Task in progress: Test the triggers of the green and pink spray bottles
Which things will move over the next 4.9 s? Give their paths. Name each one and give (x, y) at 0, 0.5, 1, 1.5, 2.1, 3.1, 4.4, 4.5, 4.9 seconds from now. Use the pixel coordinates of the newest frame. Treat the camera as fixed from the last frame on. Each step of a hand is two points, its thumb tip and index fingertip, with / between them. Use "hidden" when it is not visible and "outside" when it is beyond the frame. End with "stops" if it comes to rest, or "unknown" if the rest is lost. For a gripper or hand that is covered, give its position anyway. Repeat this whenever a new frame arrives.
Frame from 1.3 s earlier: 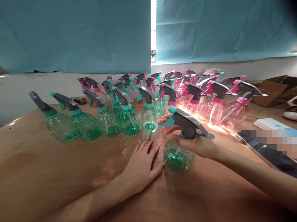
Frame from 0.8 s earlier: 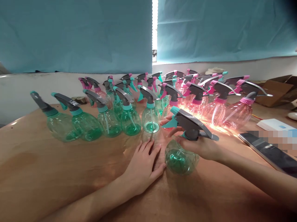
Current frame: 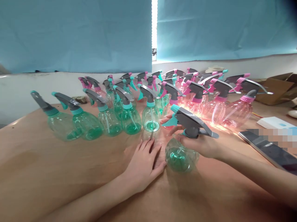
right hand: (178, 137)/(168, 133) (180, 139)/(187, 141) (180, 138)/(173, 137) (176, 136)/(163, 127) (176, 139)/(163, 130) (177, 137)/(158, 124) (181, 142)/(172, 136) (181, 141)/(174, 138) (179, 140)/(170, 138)

